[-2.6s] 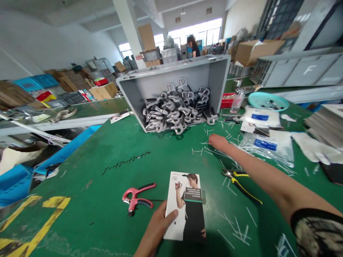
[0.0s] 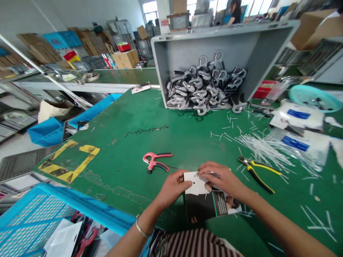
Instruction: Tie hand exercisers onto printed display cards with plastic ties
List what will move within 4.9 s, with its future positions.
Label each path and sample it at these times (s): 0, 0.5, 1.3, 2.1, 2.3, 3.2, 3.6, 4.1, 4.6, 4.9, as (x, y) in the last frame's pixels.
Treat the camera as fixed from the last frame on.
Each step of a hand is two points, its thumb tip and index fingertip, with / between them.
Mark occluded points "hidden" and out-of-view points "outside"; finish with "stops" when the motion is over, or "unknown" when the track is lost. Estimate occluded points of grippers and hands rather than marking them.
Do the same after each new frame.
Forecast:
printed display card: (209, 196) (212, 221) (206, 215) (207, 223) (207, 223) (200, 179) (193, 174) (193, 177) (190, 168) (190, 168)
pink and black hand exerciser: (154, 161) (154, 161) (154, 161) (154, 161) (154, 161) (154, 161) (155, 161) (187, 152) (190, 171) (191, 170)
white plastic ties: (199, 175) (201, 189) hidden hidden hidden (192, 191) (195, 187) (180, 183) (189, 167) (192, 170)
left hand: (194, 181)/(194, 177) (189, 207)/(192, 207) (187, 196)/(188, 192) (190, 202)/(195, 199) (187, 202)/(192, 201) (185, 179)/(182, 175) (185, 186)/(182, 181) (173, 162)/(171, 152) (182, 163)/(187, 160) (193, 164)/(195, 164)
right hand: (204, 175)/(199, 176) (206, 193)/(202, 194) (206, 188)/(202, 188) (205, 195)/(197, 194) (202, 197)/(197, 195) (209, 164)/(205, 162) (161, 156)/(161, 154) (193, 154)/(197, 157) (200, 180)/(199, 176) (194, 173)/(192, 174)

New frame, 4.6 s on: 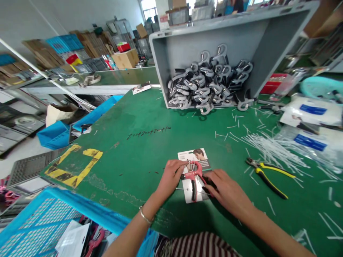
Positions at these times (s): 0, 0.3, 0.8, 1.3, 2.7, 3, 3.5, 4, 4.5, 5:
white plastic ties: (193, 171) (196, 174) (196, 174) (196, 174) (195, 172) (193, 182) (195, 184) (191, 186) stops
left hand: (186, 167)/(190, 163) (198, 168)/(200, 168) (197, 169)/(201, 169) (196, 170)/(200, 169) (199, 181)/(202, 182) (197, 180)/(199, 183) (193, 195)/(185, 184) (182, 187)/(187, 187) (191, 188)/(193, 188) (191, 187)/(193, 188)
right hand: (206, 185)/(204, 181) (199, 177)/(196, 178) (198, 175)/(197, 177) (197, 176)/(197, 178) (198, 169)/(194, 162) (197, 169)/(193, 162) (199, 188)/(197, 187) (194, 188)/(193, 191) (197, 187)/(199, 189) (197, 187)/(199, 189)

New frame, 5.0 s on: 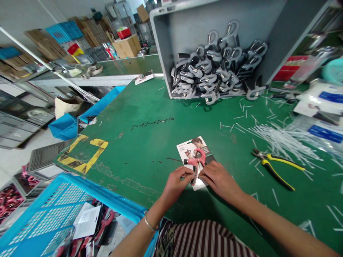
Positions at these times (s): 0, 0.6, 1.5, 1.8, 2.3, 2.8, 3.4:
printed display card: (196, 162) (196, 162) (200, 163) (198, 171) (200, 171) (199, 170) (197, 170)
pink and black hand exerciser: (197, 161) (197, 161) (198, 161) (195, 167) (199, 167) stops
white plastic ties: (196, 175) (195, 176) (194, 177) (191, 176) (197, 184) stops
yellow and black cutting pliers: (273, 164) (273, 164) (273, 164) (271, 163) (251, 175) (221, 184) (217, 180)
left hand: (193, 176)/(195, 177) (194, 178)/(195, 181) (188, 177)/(188, 174) (187, 169)/(188, 164) (198, 174)/(196, 166) (195, 175)/(193, 165) (195, 175)/(192, 166)
right hand: (200, 176)/(201, 178) (196, 178)/(198, 177) (207, 176)/(205, 177) (269, 173)/(280, 158) (253, 183)/(248, 177) (229, 192)/(222, 174) (225, 188)/(219, 177)

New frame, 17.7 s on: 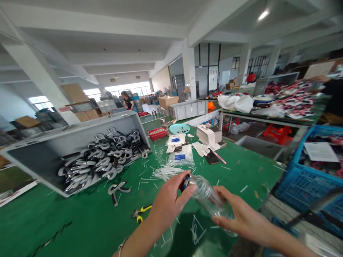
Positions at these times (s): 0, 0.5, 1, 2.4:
clear drinking bottle: (213, 203) (212, 194) (194, 196) (159, 137)
round silver bottle lid: (186, 183) (198, 176) (184, 173) (158, 130)
left hand: (192, 185)/(190, 171) (204, 180)/(196, 167) (187, 178)/(191, 163) unknown
right hand: (214, 218)/(209, 194) (213, 208)/(210, 186) (201, 209)/(187, 192) (156, 138)/(160, 135)

